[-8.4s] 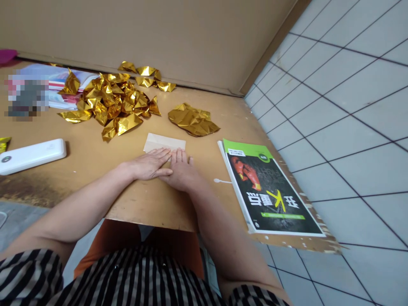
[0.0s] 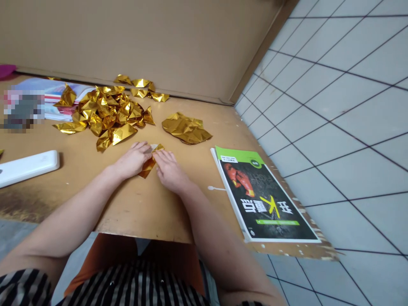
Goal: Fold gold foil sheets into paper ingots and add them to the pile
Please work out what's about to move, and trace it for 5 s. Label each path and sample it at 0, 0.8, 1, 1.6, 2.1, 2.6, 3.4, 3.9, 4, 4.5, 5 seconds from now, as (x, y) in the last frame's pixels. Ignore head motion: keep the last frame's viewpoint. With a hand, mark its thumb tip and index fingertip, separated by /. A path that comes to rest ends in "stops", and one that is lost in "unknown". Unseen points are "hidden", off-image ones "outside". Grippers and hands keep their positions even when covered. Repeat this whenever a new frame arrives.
gold foil sheet with pale paper backing: (151, 159) (157, 154) (157, 154) (159, 153) stops
left hand: (147, 157)/(153, 158) (151, 169)/(160, 161) (154, 169)/(158, 160) (158, 170)/(160, 158) (155, 168)/(155, 155) (152, 163)/(150, 154) (148, 155)/(146, 156) (167, 171)/(169, 161) (166, 170)/(168, 160) (156, 161)/(155, 155) (150, 158)/(150, 160)
right hand: (157, 167)/(150, 153) (152, 170)/(157, 158) (157, 169)/(164, 157) (155, 166)/(162, 158) (156, 172)/(161, 158) (172, 169)/(169, 166) (175, 163)/(169, 166) (166, 163)/(163, 162) (161, 163)/(158, 159) (172, 163)/(167, 165) (175, 163)/(168, 165)

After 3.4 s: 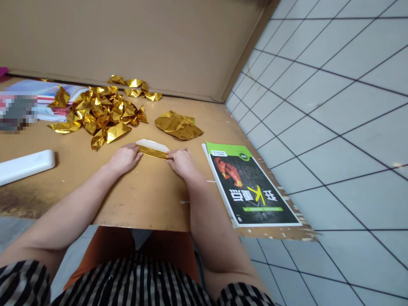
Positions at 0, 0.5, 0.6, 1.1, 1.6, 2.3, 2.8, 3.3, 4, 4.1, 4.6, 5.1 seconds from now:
left hand: (142, 152)/(141, 154) (161, 167)/(163, 157) (160, 166)/(162, 156) (150, 158)/(149, 152) (145, 155)/(145, 157) (154, 159)/(157, 153) (157, 164)/(161, 159) (157, 164)/(161, 162) (155, 167)/(161, 160) stops
right hand: (169, 159)/(163, 162) (160, 158)/(157, 159) (155, 159)/(152, 155) (166, 159)/(162, 161) (168, 158)/(162, 161) (166, 158)/(161, 162) (168, 159)/(161, 159) (165, 157)/(162, 161) (162, 153)/(163, 158) stops

